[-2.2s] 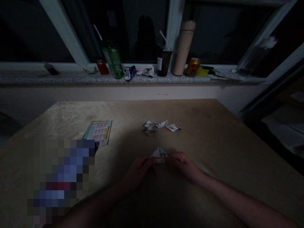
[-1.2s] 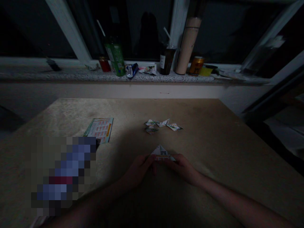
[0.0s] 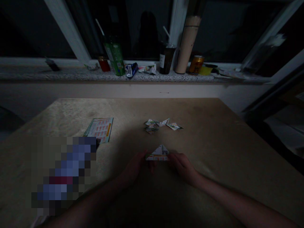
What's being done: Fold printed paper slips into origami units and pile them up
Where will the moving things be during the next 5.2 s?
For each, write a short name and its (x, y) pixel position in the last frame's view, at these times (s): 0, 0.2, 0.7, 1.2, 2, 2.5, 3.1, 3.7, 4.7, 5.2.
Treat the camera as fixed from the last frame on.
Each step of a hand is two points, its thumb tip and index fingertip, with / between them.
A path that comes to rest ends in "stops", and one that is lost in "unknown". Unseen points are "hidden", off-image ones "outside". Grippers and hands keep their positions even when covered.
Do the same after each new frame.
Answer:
left hand: (147, 149)/(155, 166) (148, 149)/(155, 168) (156, 160)/(153, 173) (157, 163)/(158, 168) (155, 159)/(156, 164) (155, 158)/(151, 168) (154, 158)/(150, 166) (153, 157)/(150, 164) (160, 159)/(161, 162) (161, 163)/(163, 163)
right hand: (168, 155)/(171, 166) (168, 154)/(172, 166) (170, 154)/(172, 166) (170, 154)/(172, 167) (170, 152)/(171, 165) (169, 153)/(171, 165) (170, 151)/(171, 164) (172, 149)/(173, 161) (169, 157)/(170, 151) (163, 160)/(162, 149)

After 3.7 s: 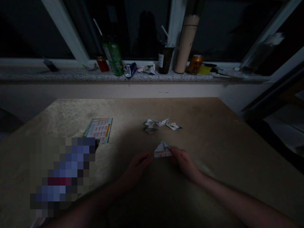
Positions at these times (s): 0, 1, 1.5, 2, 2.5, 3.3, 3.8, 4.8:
folded printed paper slip: (162, 151) (162, 152) (161, 154) (159, 157) (154, 156) (155, 155) (159, 163) (162, 177)
left hand: (152, 157)/(150, 164) (160, 159)/(160, 162) (161, 163)/(163, 163) (155, 156)/(160, 171) unknown
right hand: (171, 149)/(172, 161) (168, 157)/(170, 151) (162, 160)/(161, 149) (166, 158)/(161, 148) (164, 165)/(156, 158) (163, 163)/(161, 153) (160, 155)/(164, 162) (158, 165)/(164, 173)

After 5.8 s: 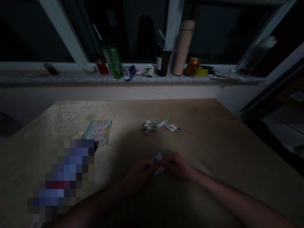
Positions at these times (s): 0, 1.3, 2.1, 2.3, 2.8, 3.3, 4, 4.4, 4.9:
folded printed paper slip: (158, 163) (159, 158) (158, 163) (160, 161) (163, 166) (162, 169) (163, 171) (160, 161) (159, 158)
left hand: (159, 164)/(154, 178) (154, 157)/(152, 171) (156, 160)/(155, 171) (157, 160)/(154, 177) (158, 162)/(155, 176) (164, 174)/(159, 181) (160, 167)/(158, 183) (154, 159)/(154, 174) (152, 155)/(151, 172)
right hand: (160, 162)/(163, 173) (158, 166)/(164, 176) (160, 160)/(166, 172) (161, 158)/(166, 171) (161, 157)/(164, 166) (161, 156)/(164, 164) (158, 162)/(164, 173) (157, 168)/(159, 175) (157, 171)/(161, 183)

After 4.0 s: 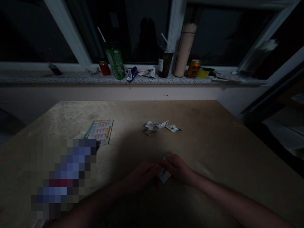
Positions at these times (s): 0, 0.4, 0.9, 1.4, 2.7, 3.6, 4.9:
folded printed paper slip: (164, 172) (161, 162) (160, 158) (157, 164) (155, 162) (156, 167) (159, 161)
left hand: (161, 167)/(159, 183) (155, 159)/(154, 174) (154, 155)/(152, 172) (156, 158)/(156, 168) (161, 172)/(159, 170) (160, 164)/(157, 174) (155, 159)/(154, 173)
right hand: (159, 162)/(165, 173) (158, 168)/(160, 175) (158, 171)/(162, 183) (160, 178)/(158, 156) (162, 168)/(162, 168) (161, 166)/(161, 163) (164, 156)/(166, 164)

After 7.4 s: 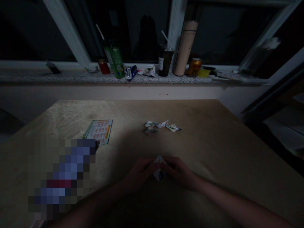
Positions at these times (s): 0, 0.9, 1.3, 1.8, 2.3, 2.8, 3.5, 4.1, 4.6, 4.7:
folded printed paper slip: (159, 168) (162, 165) (163, 170) (163, 167) (164, 167) (163, 169) (161, 163) (161, 159) stops
left hand: (159, 163)/(159, 171) (155, 161)/(153, 170) (156, 165)/(152, 174) (156, 164)/(153, 173) (158, 163)/(156, 173) (157, 163)/(155, 173) (156, 158)/(156, 167) (154, 156)/(155, 150) (157, 164)/(161, 154) (158, 164)/(161, 153)
right hand: (160, 165)/(158, 172) (160, 164)/(162, 171) (163, 159)/(165, 167) (162, 158)/(164, 172) (162, 160)/(161, 172) (160, 165)/(164, 175) (164, 158)/(167, 170) (165, 159)/(170, 169) (164, 168)/(165, 171) (163, 169)/(164, 171)

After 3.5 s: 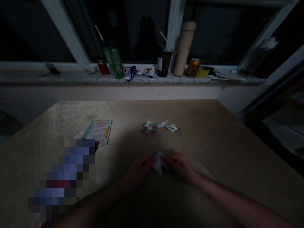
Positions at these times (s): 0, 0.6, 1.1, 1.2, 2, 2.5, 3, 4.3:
folded printed paper slip: (160, 163) (160, 159) (160, 157) (160, 157) (160, 164) (157, 157) (157, 158) (158, 161)
left hand: (155, 158)/(155, 167) (154, 156)/(154, 150) (157, 164)/(160, 154) (157, 164)/(160, 153) (160, 177)/(162, 161) (152, 155)/(156, 154) (154, 155)/(155, 157) (156, 158)/(159, 166)
right hand: (163, 158)/(166, 170) (165, 158)/(169, 169) (163, 168)/(164, 171) (163, 169)/(163, 171) (159, 175)/(162, 167) (158, 172)/(158, 162) (160, 169)/(157, 163) (160, 161)/(160, 160)

